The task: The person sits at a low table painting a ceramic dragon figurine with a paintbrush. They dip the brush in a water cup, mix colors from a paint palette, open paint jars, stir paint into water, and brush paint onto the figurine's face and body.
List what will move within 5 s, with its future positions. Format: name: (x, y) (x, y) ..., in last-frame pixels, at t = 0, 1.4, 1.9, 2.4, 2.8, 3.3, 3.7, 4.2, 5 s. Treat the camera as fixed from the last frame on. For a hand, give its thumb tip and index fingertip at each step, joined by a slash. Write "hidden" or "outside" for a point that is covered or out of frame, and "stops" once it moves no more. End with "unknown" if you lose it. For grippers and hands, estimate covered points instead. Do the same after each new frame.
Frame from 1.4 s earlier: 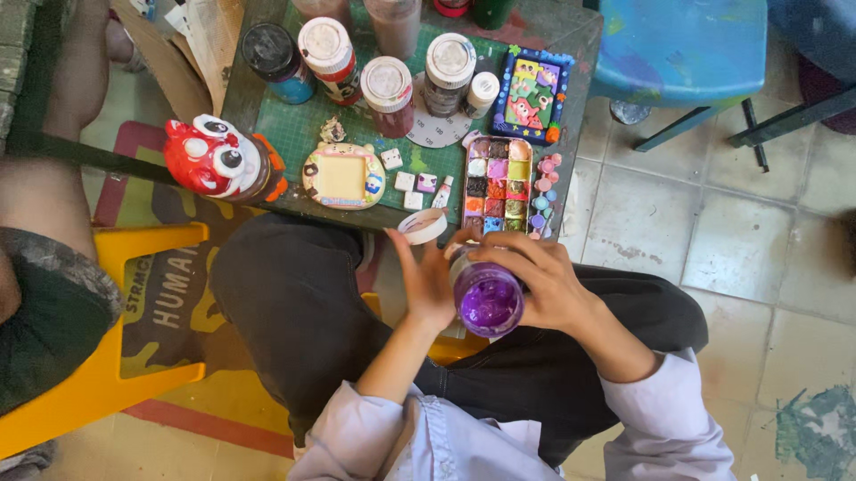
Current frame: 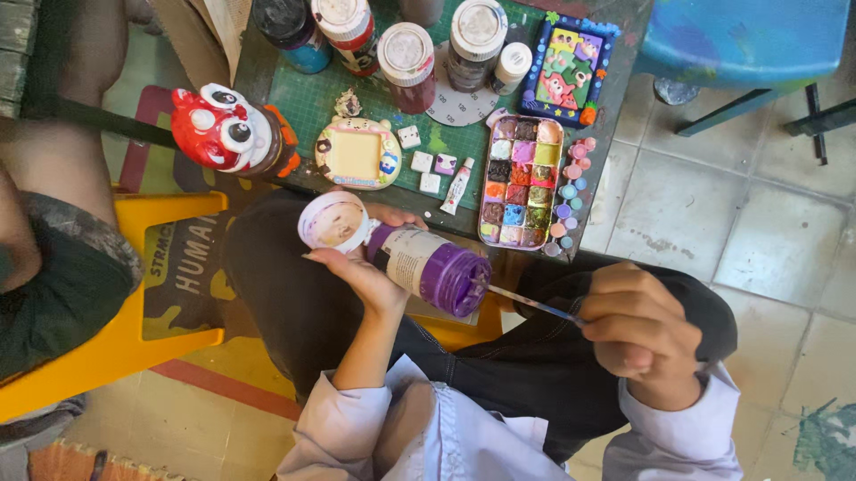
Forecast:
purple paint jar: (428, 267) (422, 260) (421, 257) (415, 256) (405, 203) (397, 172) (405, 180) (411, 175) (416, 177)
white jar lid: (333, 223) (328, 217) (329, 213) (341, 206) (345, 109) (349, 72) (358, 84) (366, 82) (374, 82)
thin blue paintbrush: (532, 303) (509, 290) (520, 273) (606, 190) (589, 151) (593, 146) (582, 147) stops
crumpled white tissue: (370, 230) (365, 225) (366, 222) (370, 179) (374, 141) (381, 103) (390, 113) (395, 111) (400, 113)
left hand: (304, 257)/(388, 223) (296, 250)/(378, 217) (297, 243)/(369, 205) (308, 225)/(383, 215) (297, 125)/(387, 136) (287, 80)/(383, 58) (299, 92)/(393, 80) (305, 84)/(399, 75) (318, 79)/(406, 92)
right hand: (644, 364)/(602, 319) (587, 327)/(559, 297) (625, 252)/(581, 261) (720, 182)/(667, 199) (662, 143)/(633, 156) (649, 133)/(628, 148) (629, 140)/(614, 149) (612, 143)/(608, 141) (608, 140)/(621, 130)

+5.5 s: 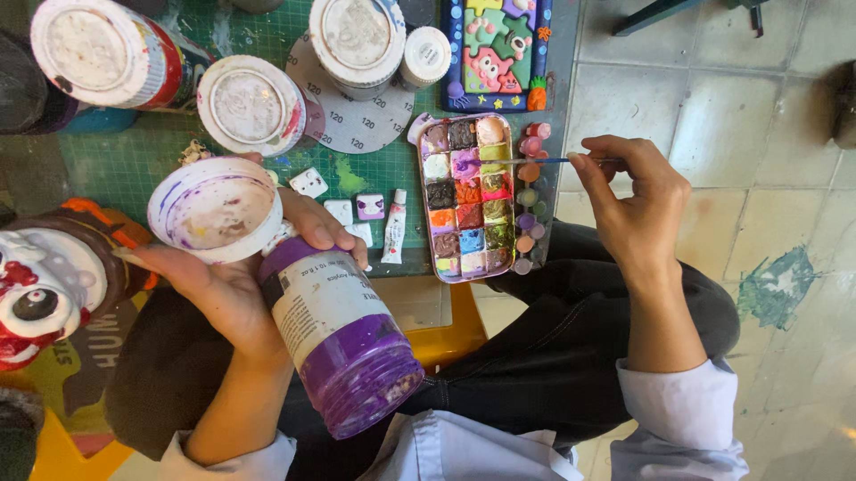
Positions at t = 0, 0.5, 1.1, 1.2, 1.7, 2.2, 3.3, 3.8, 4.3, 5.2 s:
purple paint jar: (340, 331) (340, 328) (346, 330) (345, 330) (344, 330) (344, 329) (362, 338) (353, 360) (399, 391) (457, 361)
white jar lid: (215, 208) (221, 207) (228, 209) (227, 209) (228, 208) (230, 208) (245, 230) (276, 237) (291, 395) (402, 381)
thin blue paintbrush: (539, 160) (545, 159) (551, 153) (550, 153) (551, 154) (559, 155) (668, 217) hidden hidden (586, 284)
crumpled white tissue: (281, 237) (282, 237) (289, 238) (288, 238) (286, 238) (288, 236) (295, 266) hidden hidden hidden
left hand: (106, 254)/(281, 203) (115, 251)/(279, 200) (121, 254)/(286, 198) (120, 252)/(286, 198) (122, 252)/(278, 182) (130, 250)/(287, 197) (175, 255)/(323, 254) (213, 251)/(328, 237) (257, 446)/(306, 340) (411, 432)/(441, 336)
right hand: (577, 157)/(592, 145) (576, 158)/(595, 142) (579, 151)/(578, 144) (578, 151)/(578, 144) (575, 157)/(579, 145) (582, 160)/(583, 146) (782, 240)/(712, 231) (347, 440)/(333, 349) (392, 423)/(417, 354) (438, 395)/(456, 314)

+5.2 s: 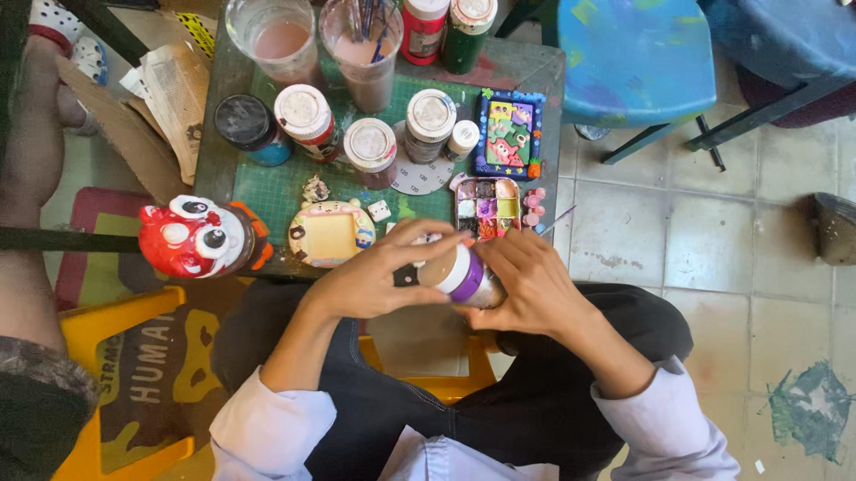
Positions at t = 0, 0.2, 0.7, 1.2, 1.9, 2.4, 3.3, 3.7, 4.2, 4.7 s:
purple paint jar: (476, 281) (471, 277) (478, 318) (476, 279) (503, 280) (517, 273) (518, 338) (412, 259) (288, 188) (285, 187)
white jar lid: (444, 267) (440, 264) (452, 303) (454, 271) (482, 269) (497, 264) (507, 343) (380, 251) (259, 169) (261, 167)
thin blue paintbrush: (554, 223) (565, 225) (579, 237) (593, 249) (613, 252) (654, 255) hidden hidden (508, 148) (559, 168)
crumpled white tissue: hidden (411, 247) hidden hidden hidden (459, 273) hidden hidden hidden hidden
left hand: (445, 305)/(469, 239) (449, 285)/(444, 219) (463, 315)/(461, 267) (469, 251)/(455, 252) (471, 282)/(489, 231) (469, 245)/(485, 238) (532, 367)/(519, 304) (418, 277)/(372, 222) (288, 181)/(228, 158) (293, 178)/(236, 158)
right hand: (462, 308)/(477, 246) (466, 304)/(480, 244) (476, 345)/(482, 284) (481, 314)/(496, 251) (510, 320)/(524, 259) (525, 310)/(548, 252) (526, 389)/(516, 316) (587, 206)/(543, 169) (648, 50)/(627, 64) (657, 106)/(590, 130)

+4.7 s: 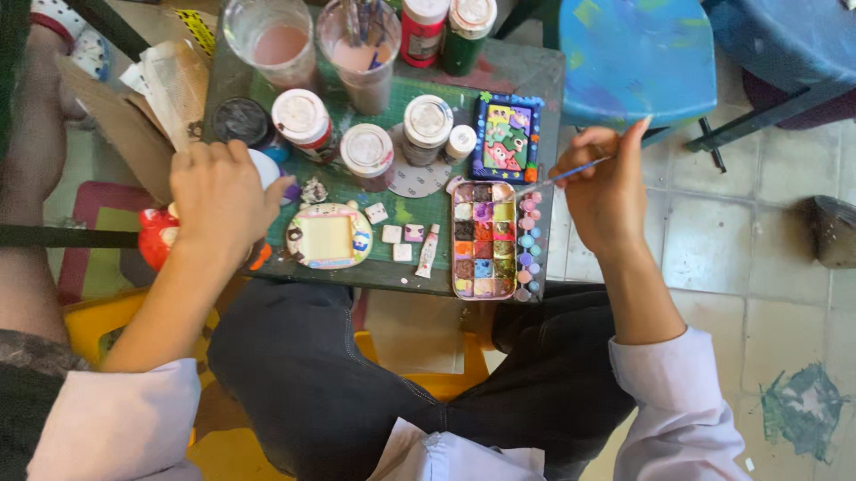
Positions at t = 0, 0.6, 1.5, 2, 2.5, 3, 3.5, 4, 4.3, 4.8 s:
thin blue paintbrush: (551, 180) (557, 212) (280, 26) (279, 16) (279, 29) (279, 42) (275, 26) (279, 27) (274, 32) (282, 26)
crumpled white tissue: hidden hidden (451, 275) (413, 269) (416, 252) hidden hidden hidden hidden hidden
left hand: (291, 183)/(234, 164) (305, 176)/(264, 149) (440, 287)/(458, 275) (412, 281)/(405, 265) (403, 257)/(417, 247) (373, 216)/(369, 204) (376, 219)/(386, 209) (381, 221)/(385, 213) (376, 222)/(383, 212) (389, 225)/(396, 219)
right hand: (647, 122)/(582, 144) (646, 150)/(589, 188) (302, 16)/(298, 8) (285, 20)/(280, 2) (266, 30)/(273, 9) (276, 15)/(287, 11) (277, 20)/(291, 11) (286, 13)/outside (284, 27)/(290, 16) (299, 10)/(303, 1)

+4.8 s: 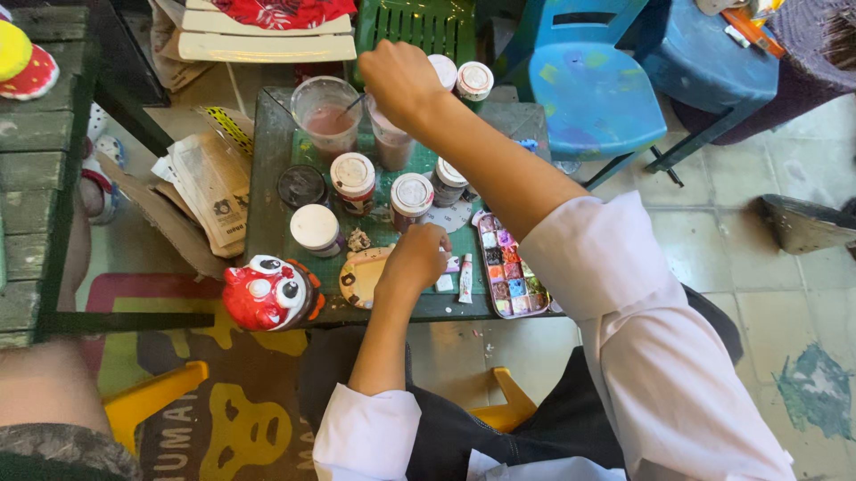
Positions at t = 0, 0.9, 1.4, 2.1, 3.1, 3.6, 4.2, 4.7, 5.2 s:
thin blue paintbrush: (354, 103) (341, 99) (342, 94) (345, 97) (440, 68) (489, 52) (517, 217) (523, 234) (523, 242)
crumpled white tissue: hidden (463, 248) (462, 248) (462, 248) (471, 229) (474, 215) (465, 215) (477, 229) (469, 237)
left hand: (441, 254)/(446, 248) (471, 253)/(471, 246) (466, 257)/(466, 246) (464, 259)/(466, 242) (484, 239)/(469, 230) (480, 222)/(478, 207) (473, 235)/(443, 184) (484, 245)/(457, 185) (483, 241)/(452, 199)
right hand: (368, 90)/(371, 83) (354, 85)/(361, 87) (353, 89)/(361, 87) (359, 79)/(366, 76) (468, 44)/(474, 39) (543, 103)/(546, 99) (564, 226)/(561, 221) (568, 239)/(567, 232) (558, 249)/(554, 244)

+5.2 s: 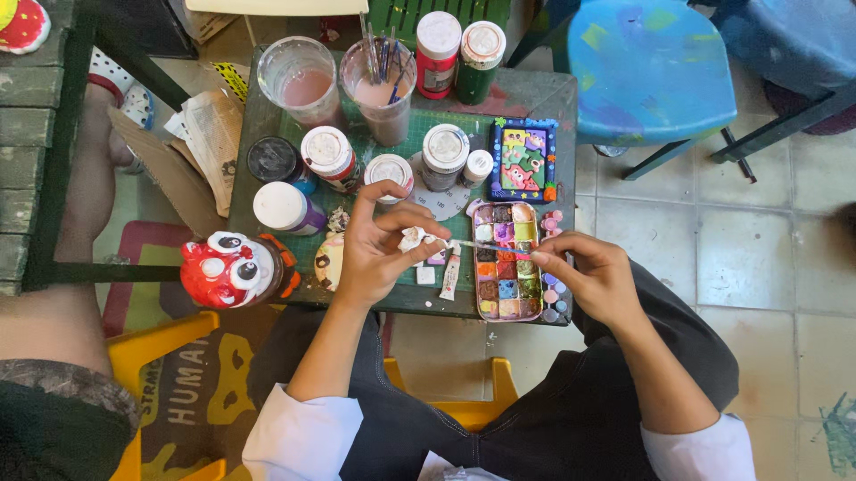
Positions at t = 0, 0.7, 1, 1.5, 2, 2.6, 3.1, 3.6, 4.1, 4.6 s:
thin blue paintbrush: (500, 249) (513, 249) (508, 251) (506, 254) (506, 259) (506, 249) (551, 226) (556, 241) (595, 217) hidden
crumpled white tissue: (421, 242) (424, 238) (425, 237) (427, 237) (426, 238) (421, 233) (394, 216) (435, 224) (456, 227) (445, 237)
left hand: (439, 248)/(406, 195) (433, 251)/(398, 174) (434, 252)/(397, 171) (436, 257)/(409, 193) (440, 263)/(417, 207) (438, 235)/(409, 207) (408, 220)/(378, 192) (446, 237)/(427, 197) (467, 238)/(458, 204) (454, 247)/(459, 216)
right hand: (540, 262)/(537, 255) (570, 259)/(566, 262) (566, 261)/(561, 262) (558, 265)/(551, 261) (552, 273)/(550, 265) (553, 266)/(552, 259) (609, 250)/(612, 244) (608, 258)/(613, 248) (646, 220)/(650, 216) (535, 134)/(530, 119)

